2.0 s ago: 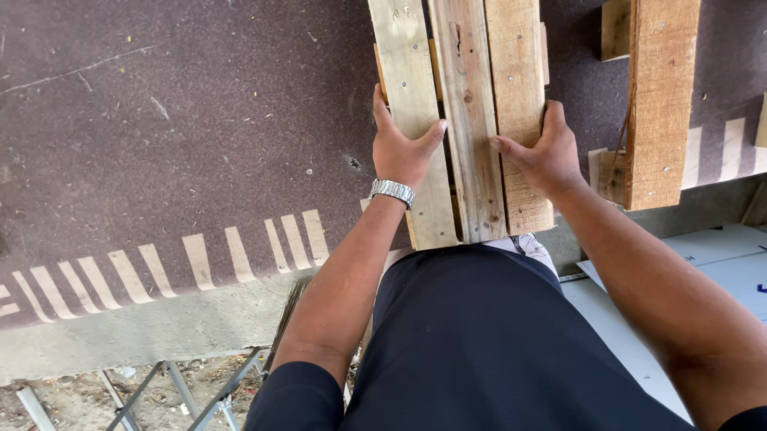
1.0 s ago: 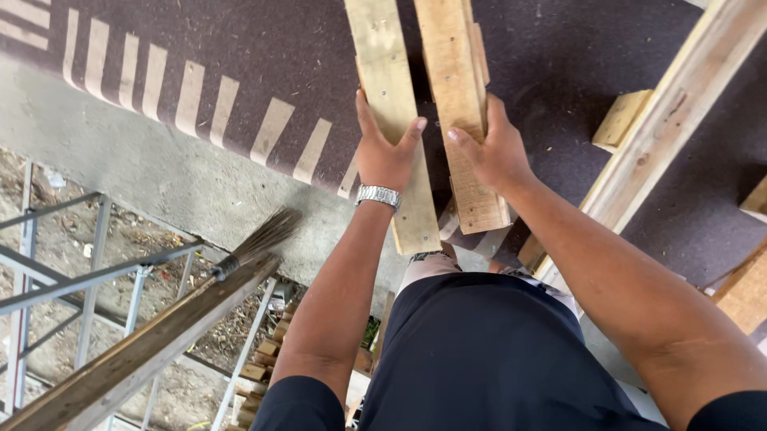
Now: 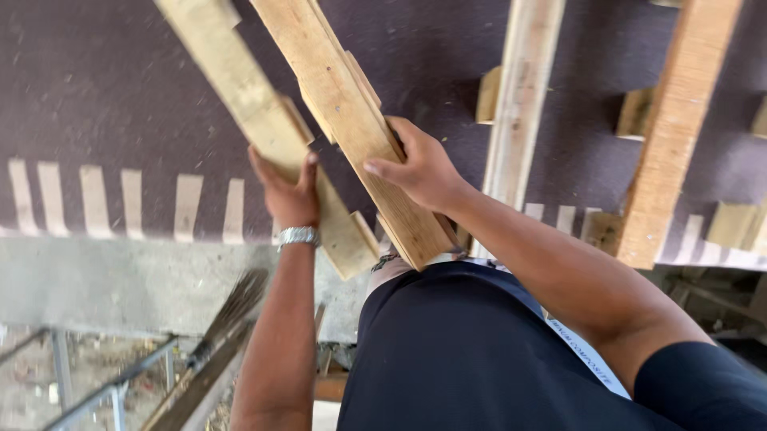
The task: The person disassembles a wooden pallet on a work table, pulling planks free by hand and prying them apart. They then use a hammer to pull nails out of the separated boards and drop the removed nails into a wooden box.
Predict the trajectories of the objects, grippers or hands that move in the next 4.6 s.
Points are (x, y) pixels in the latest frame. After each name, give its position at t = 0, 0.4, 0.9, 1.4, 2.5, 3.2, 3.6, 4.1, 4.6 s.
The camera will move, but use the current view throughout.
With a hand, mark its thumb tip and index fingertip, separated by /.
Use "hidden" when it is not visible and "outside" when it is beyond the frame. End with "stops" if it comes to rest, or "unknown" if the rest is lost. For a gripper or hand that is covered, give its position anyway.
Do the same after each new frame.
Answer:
pale greenish plank with blocks: (258, 120) (276, 110) (296, 109) (305, 120) outside outside outside stops
tan rough-sawn plank with blocks: (342, 108) (657, 89) (597, 95) outside stops
orange plank with blocks: (683, 108) (683, 108) (683, 108) (683, 108) outside outside stops
left hand: (320, 153)/(244, 144) (328, 156)/(253, 140) (335, 158)/(262, 144) (321, 152)/(263, 137) outside outside outside outside outside
right hand: (370, 166)/(384, 127) (620, 140)/(675, 85) (569, 155)/(602, 126) (682, 188)/outside outside (713, 386)/(695, 381) outside outside outside

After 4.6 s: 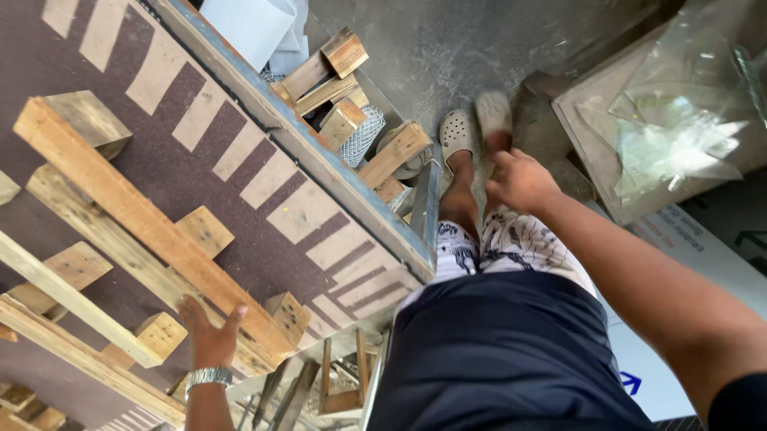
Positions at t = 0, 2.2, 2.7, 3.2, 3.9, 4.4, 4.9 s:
yellowish plank with stained blocks: (336, 110) (336, 110) (296, 116) (334, 115) (392, 113) (576, 90) (596, 160)
grey-brown plank with stamped block: (324, 66) (324, 66) (338, 77) (362, 74) (399, 70) (616, 27) (650, 46)
beige plank with dark blocks: (393, 156) (393, 156) (393, 156) (393, 156) (393, 156) (369, 171) (357, 195)
left hand: (246, 306)/(182, 296) (259, 322)/(194, 309) (246, 349)/(183, 346) (232, 352)/(170, 345) (233, 321)/(170, 312) (420, 162)/(392, 144) (400, 191)/(384, 169)
right hand: (483, 182)/(489, 158) (310, 69)/(285, 10) (318, 126)/(289, 95) unknown

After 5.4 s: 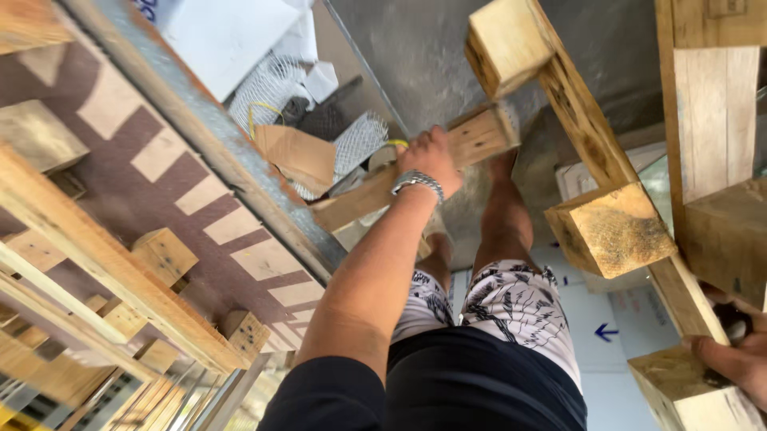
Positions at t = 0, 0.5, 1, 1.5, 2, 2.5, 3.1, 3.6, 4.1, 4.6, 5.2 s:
yellowish plank with stained blocks: (617, 192) outside (353, 279) (205, 267) (220, 347) stops
grey-brown plank with stamped block: (719, 156) (637, 217) (434, 371) (209, 302) (249, 375) stops
beige plank with dark blocks: (401, 177) (400, 50) outside outside outside (112, 422) (69, 299) (75, 303) (81, 302) (76, 314) (61, 329)
left hand: (453, 168)/(437, 131) (451, 97)/(369, 46) outside outside outside (58, 425)/outside outside (79, 319)/(61, 309) (92, 317)/(95, 305) (93, 328)/(81, 313) (96, 356)/(71, 351)
right hand: (677, 338)/(689, 304) (734, 321)/(759, 273) (511, 374)/(499, 353) (292, 285)/(285, 244) (195, 312)/(204, 299) (166, 398)/(167, 381) (165, 364)/(170, 348) (125, 340)/(131, 315) (126, 335)/(137, 319) (125, 334)/(134, 313) (130, 361)/(125, 338)

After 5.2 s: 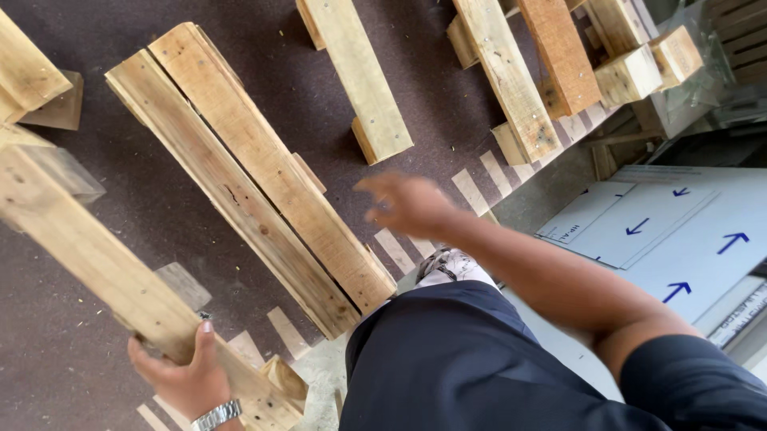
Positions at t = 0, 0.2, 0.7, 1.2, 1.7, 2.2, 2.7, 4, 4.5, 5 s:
orange plank with blocks: (557, 42) (557, 42) (557, 42) (557, 42) (557, 42) (557, 42) (522, 29) (387, 104) (219, 269) (191, 364)
knotty pale plank with blocks: (506, 66) (506, 66) (502, 33) (506, 35) (503, 42) (502, 40) (456, 24) stops
beige plank with dark blocks: (126, 287) (110, 320) (415, 64) (421, 69) (423, 70) (422, 68) (424, 64) (417, 68) stops
left hand: (208, 323)/(131, 339) (191, 339)/(92, 369) (475, 64)/(387, 37) (464, 84)/(404, 67) (460, 79)/(405, 63) (470, 83)/(409, 62) (475, 81)/(409, 59) (270, 220)/(195, 243) (247, 314)/(158, 265) (230, 416)/(164, 426)
right hand: (373, 219)/(365, 184) (480, 118)/(507, 69) (500, 121)/(522, 66) (515, 112)/(515, 75) (500, 123)/(500, 82) (506, 130)/(493, 90) (521, 90)/(546, 30) (455, 140)/(451, 123) (352, 249)/(319, 196) (337, 194)/(347, 193)

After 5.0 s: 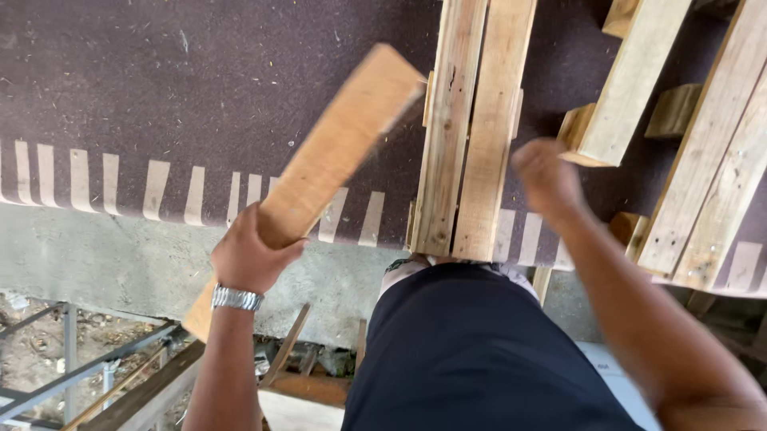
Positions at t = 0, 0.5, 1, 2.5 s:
tan rough-sawn plank with blocks: (496, 114) (556, 85) (276, 84) (490, 88)
orange plank with blocks: (312, 180) (214, 138) (217, 116) (204, 95)
left hand: (305, 241)/(259, 204) (251, 151)/(206, 152) (244, 129)/(205, 119) (251, 132)/(202, 121)
right hand: (523, 156)/(523, 164) (545, 144)/(569, 148) (280, 119)/(300, 112) (503, 114)/(525, 84)

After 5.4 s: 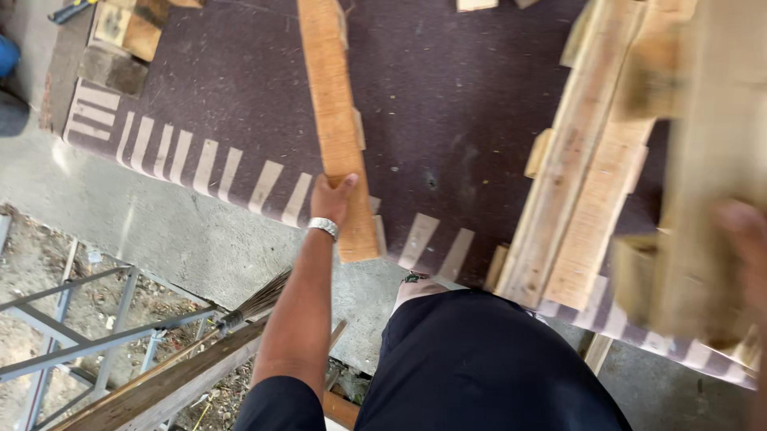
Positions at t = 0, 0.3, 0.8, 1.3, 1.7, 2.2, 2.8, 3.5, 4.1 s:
orange plank with blocks: (336, 120) (346, 129) (348, 140) (351, 137) (311, 120) (311, 120) (311, 120) (322, 141) (318, 147)
yellowish plank with stained blocks: (713, 132) (400, 111) (388, 127) (392, 123) (448, 76) (458, 23) (406, 108) (382, 132) (375, 136)
left hand: (356, 174)/(337, 177) (357, 179)/(348, 181) (365, 185)/(352, 181) (366, 184)/(353, 179) (347, 159)/(306, 85) (451, 141)/(404, 99) (351, 176)/(319, 157) (365, 190)/(357, 181) (361, 192)/(353, 182)
right hand: (648, 198)/(665, 190) (423, 159)/(432, 149) (395, 173)/(411, 159) (391, 177)/(415, 167) (497, 148)/(517, 102) (483, 90)/(504, 44) (415, 160)/(431, 146) (390, 171)/(402, 158) (384, 165)/(396, 156)

